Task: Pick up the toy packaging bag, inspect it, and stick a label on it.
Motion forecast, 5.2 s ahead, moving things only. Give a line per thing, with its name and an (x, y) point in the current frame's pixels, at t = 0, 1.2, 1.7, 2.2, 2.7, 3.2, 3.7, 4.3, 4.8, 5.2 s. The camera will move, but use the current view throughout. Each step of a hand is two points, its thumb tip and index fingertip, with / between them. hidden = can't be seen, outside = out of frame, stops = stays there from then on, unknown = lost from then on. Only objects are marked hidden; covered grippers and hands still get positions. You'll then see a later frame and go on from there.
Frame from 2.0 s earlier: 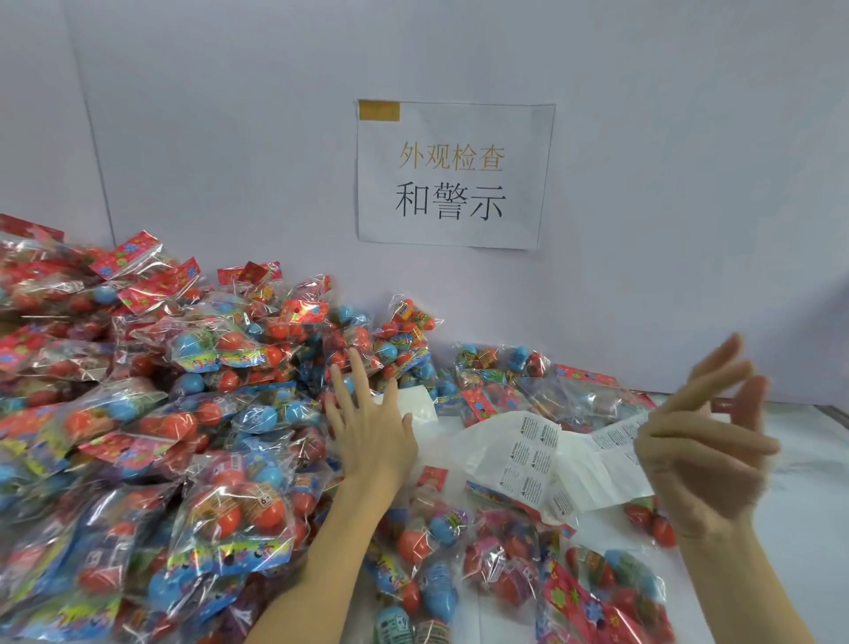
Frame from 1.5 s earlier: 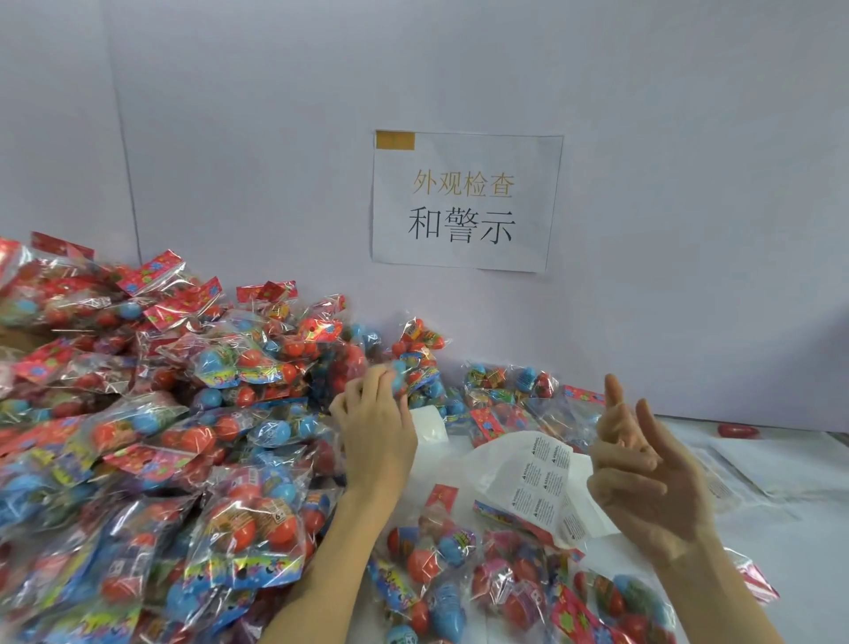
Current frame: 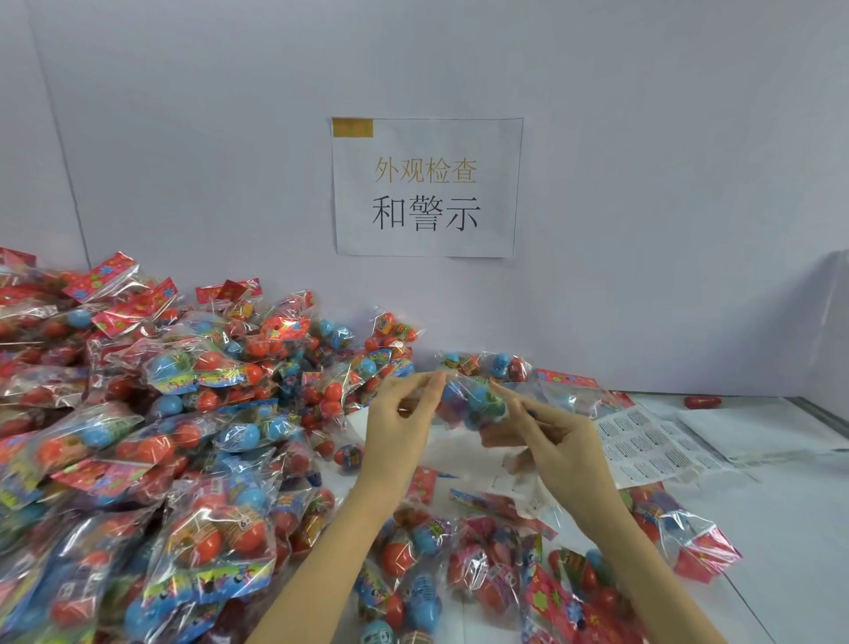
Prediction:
toy egg bag with blue header: (471, 402) (497, 429) (478, 416) (463, 422) (462, 429) (458, 408) (443, 412) (461, 424) (470, 448) (487, 398)
left hand: (439, 369)/(454, 371) (462, 393)/(465, 404) (439, 384)/(449, 389) (436, 381)/(443, 402) (437, 375)/(445, 395) (440, 380)/(433, 370) (412, 367)/(415, 376) (430, 373)/(431, 371) (458, 384)/(466, 403) (458, 382)/(455, 378)
right hand: (509, 410)/(492, 392) (530, 392)/(508, 413) (504, 406)/(492, 411) (498, 406)/(473, 416) (504, 402)/(474, 407) (485, 419)/(476, 422) (535, 395)/(511, 402) (504, 398)/(481, 404) (483, 411)/(478, 444) (509, 401)/(493, 409)

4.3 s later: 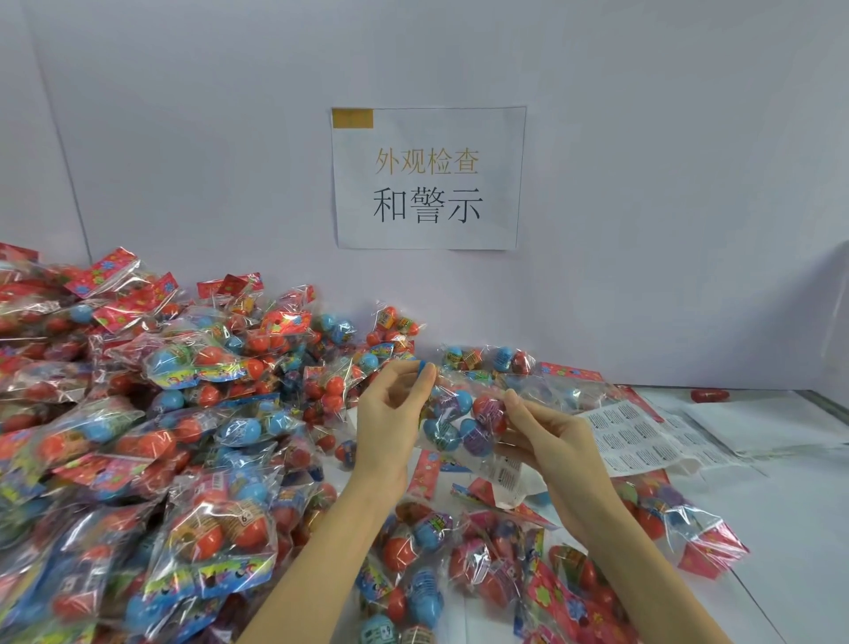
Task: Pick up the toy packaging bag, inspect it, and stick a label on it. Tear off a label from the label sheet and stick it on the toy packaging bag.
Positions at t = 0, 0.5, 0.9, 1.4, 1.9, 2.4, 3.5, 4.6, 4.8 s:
toy egg bag with blue header: (463, 418) (472, 443) (490, 392) (471, 386) (432, 369) (476, 385) (466, 383) stops
white label sheet: (508, 469) (508, 469) (508, 469) (508, 469) (488, 449) (502, 458) (488, 462) (490, 459) (495, 450)
left hand: (431, 367)/(432, 365) (459, 378)/(468, 397) (459, 376)/(457, 372) (454, 369)/(426, 333) (423, 385)/(455, 385) (495, 488)/(493, 400) (447, 437)/(466, 409) (446, 435)/(469, 409) (457, 445)/(465, 411)
right hand: (507, 392)/(484, 398) (484, 405)/(480, 439) (512, 395)/(496, 403) (500, 396)/(473, 408) (505, 441)/(486, 398) (505, 414)/(496, 398) (493, 425)/(497, 410) (504, 420)/(502, 418) (521, 396)/(517, 391)

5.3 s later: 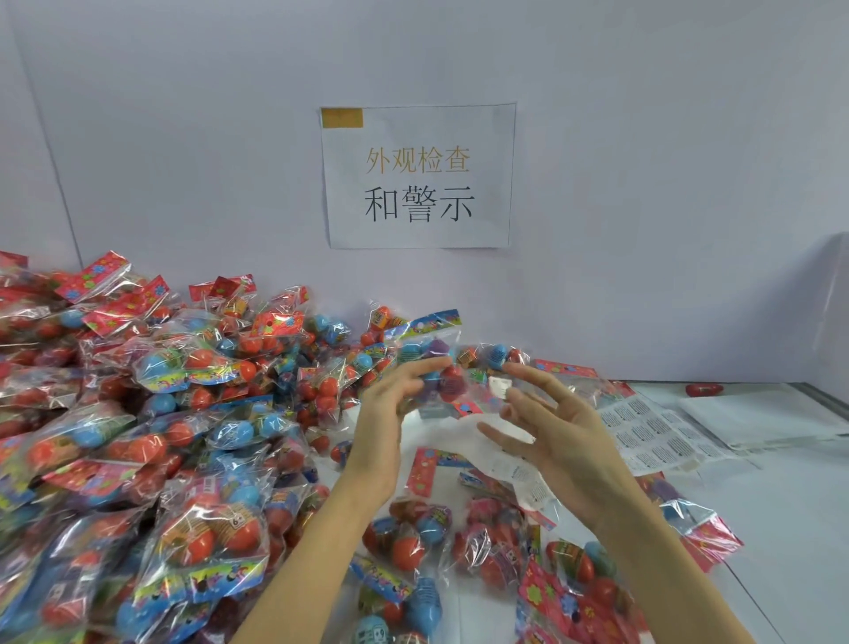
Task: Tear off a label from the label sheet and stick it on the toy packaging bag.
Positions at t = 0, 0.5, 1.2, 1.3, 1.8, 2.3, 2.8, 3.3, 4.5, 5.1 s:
toy egg bag with blue header: (432, 363) (443, 376) (449, 379) (451, 378) (463, 376) (473, 375) (473, 374) (473, 381) (478, 370) (528, 381)
left hand: (425, 388)/(450, 358) (453, 398)/(465, 365) (454, 396)/(472, 373) (463, 387)/(472, 371) (479, 396)/(458, 341) (487, 399)/(438, 326) (470, 393)/(436, 351) (454, 372)/(453, 418) (443, 366)/(461, 382) (402, 372)/(410, 368)
right hand: (508, 398)/(500, 375) (498, 393)/(512, 366) (494, 396)/(508, 374) (494, 398)/(507, 375) (498, 389)/(487, 389) (496, 392)/(483, 410) (492, 395)/(484, 390) (507, 388)/(495, 390) (490, 394)/(495, 386) (560, 367)/(530, 376)

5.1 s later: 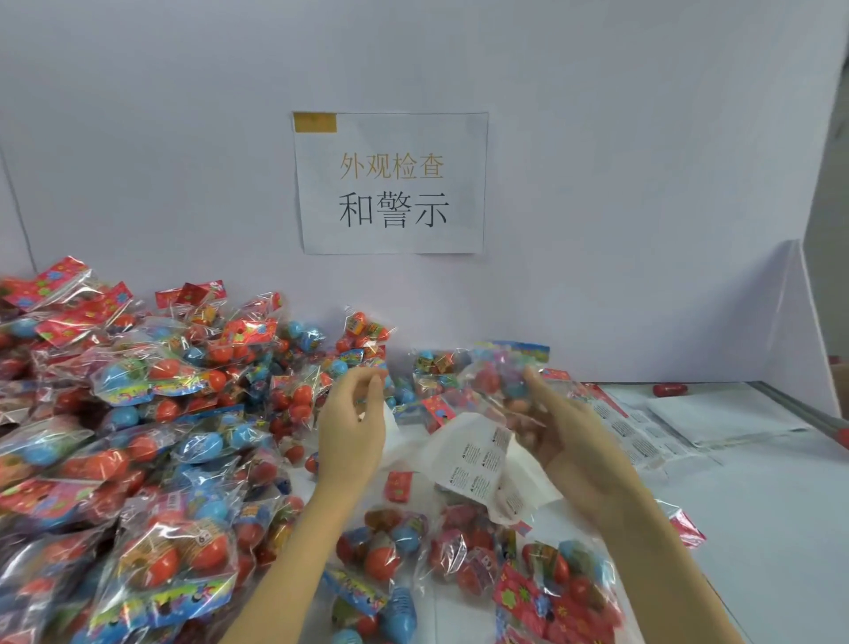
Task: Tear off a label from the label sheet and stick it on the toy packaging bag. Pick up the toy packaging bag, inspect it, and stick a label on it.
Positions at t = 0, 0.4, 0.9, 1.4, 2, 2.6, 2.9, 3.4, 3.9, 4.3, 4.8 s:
toy egg bag with red header: (297, 397) (297, 397) (331, 374) (436, 408) (447, 433) (452, 400) (452, 419) (441, 438) (451, 427) (443, 434) (448, 389)

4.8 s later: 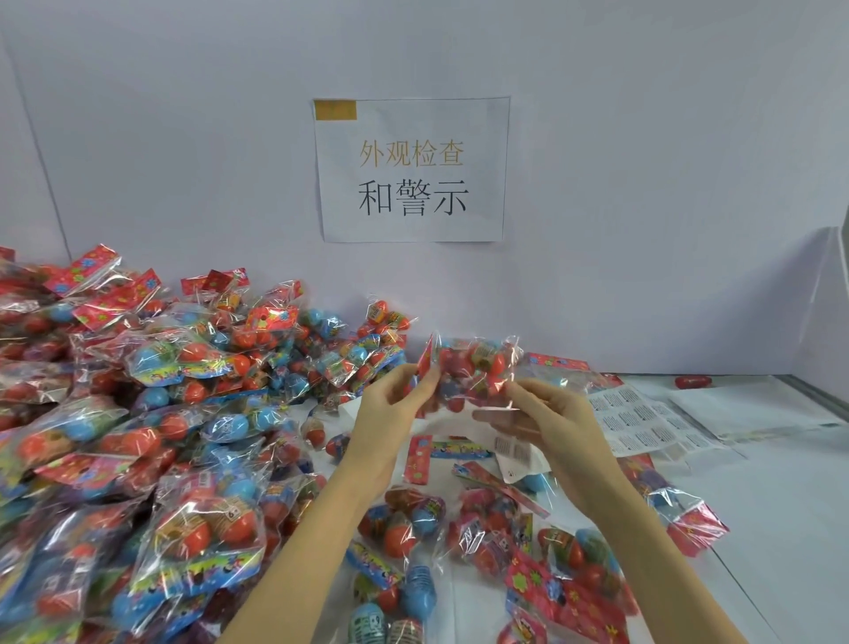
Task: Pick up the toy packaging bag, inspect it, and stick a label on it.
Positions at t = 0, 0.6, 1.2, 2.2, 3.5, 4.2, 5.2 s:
toy egg bag with red header: (468, 374) (464, 385) (453, 380) (450, 368) (484, 374) (478, 378) (463, 377)
white label sheet: (507, 447) (507, 447) (507, 447) (507, 447) (507, 447) (507, 447) (486, 439)
left hand: (439, 366)/(446, 370) (431, 367)/(424, 355) (454, 387)/(444, 364) (447, 381)/(445, 362) (452, 385)/(441, 387) (471, 380)/(476, 346) (457, 444)/(472, 392)
right hand: (512, 378)/(487, 389) (506, 381)/(490, 425) (483, 396)/(467, 409) (486, 395)/(472, 386) (505, 384)/(495, 389) (495, 387)/(477, 380) (498, 402)/(484, 396)

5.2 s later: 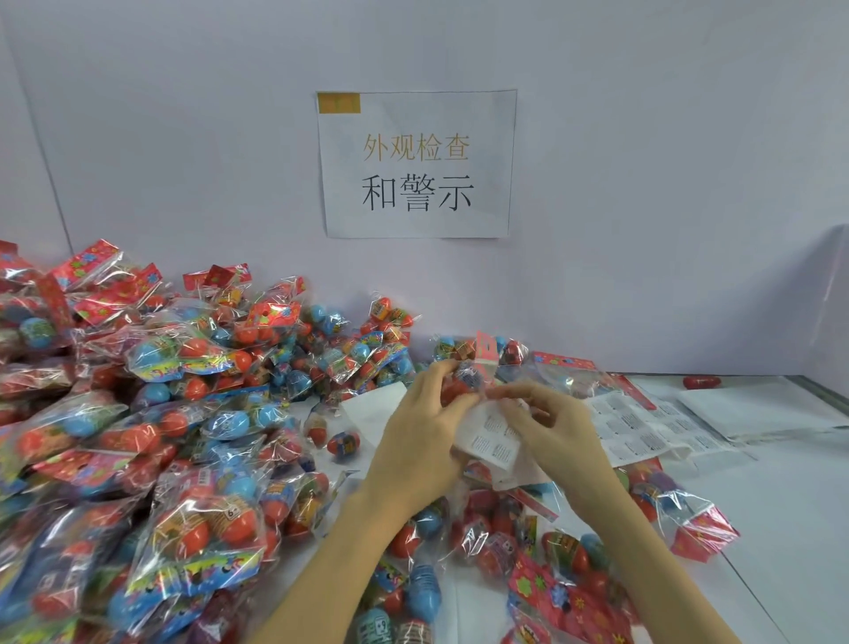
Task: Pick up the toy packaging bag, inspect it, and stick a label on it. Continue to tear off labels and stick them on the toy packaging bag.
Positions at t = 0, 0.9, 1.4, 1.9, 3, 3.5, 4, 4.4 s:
toy egg bag with red header: (467, 376) (460, 385) (462, 379) (457, 380) (460, 380) (461, 379) (439, 355) (418, 354)
white label sheet: (492, 440) (477, 452) (479, 444) (476, 445) (482, 448) (490, 447) (479, 403) (486, 413)
left hand: (460, 443)/(477, 391) (449, 417)/(456, 414) (436, 425)/(460, 402) (436, 420)/(452, 399) (453, 415)/(465, 429) (452, 419)/(465, 411) (420, 418)/(457, 364) (420, 403)/(438, 333)
right hand: (503, 401)/(488, 394) (474, 429)/(467, 411) (485, 411)/(475, 403) (483, 417)/(470, 407) (478, 421)/(470, 415) (484, 422)/(475, 412) (516, 378)/(515, 369) (523, 376)/(521, 358)

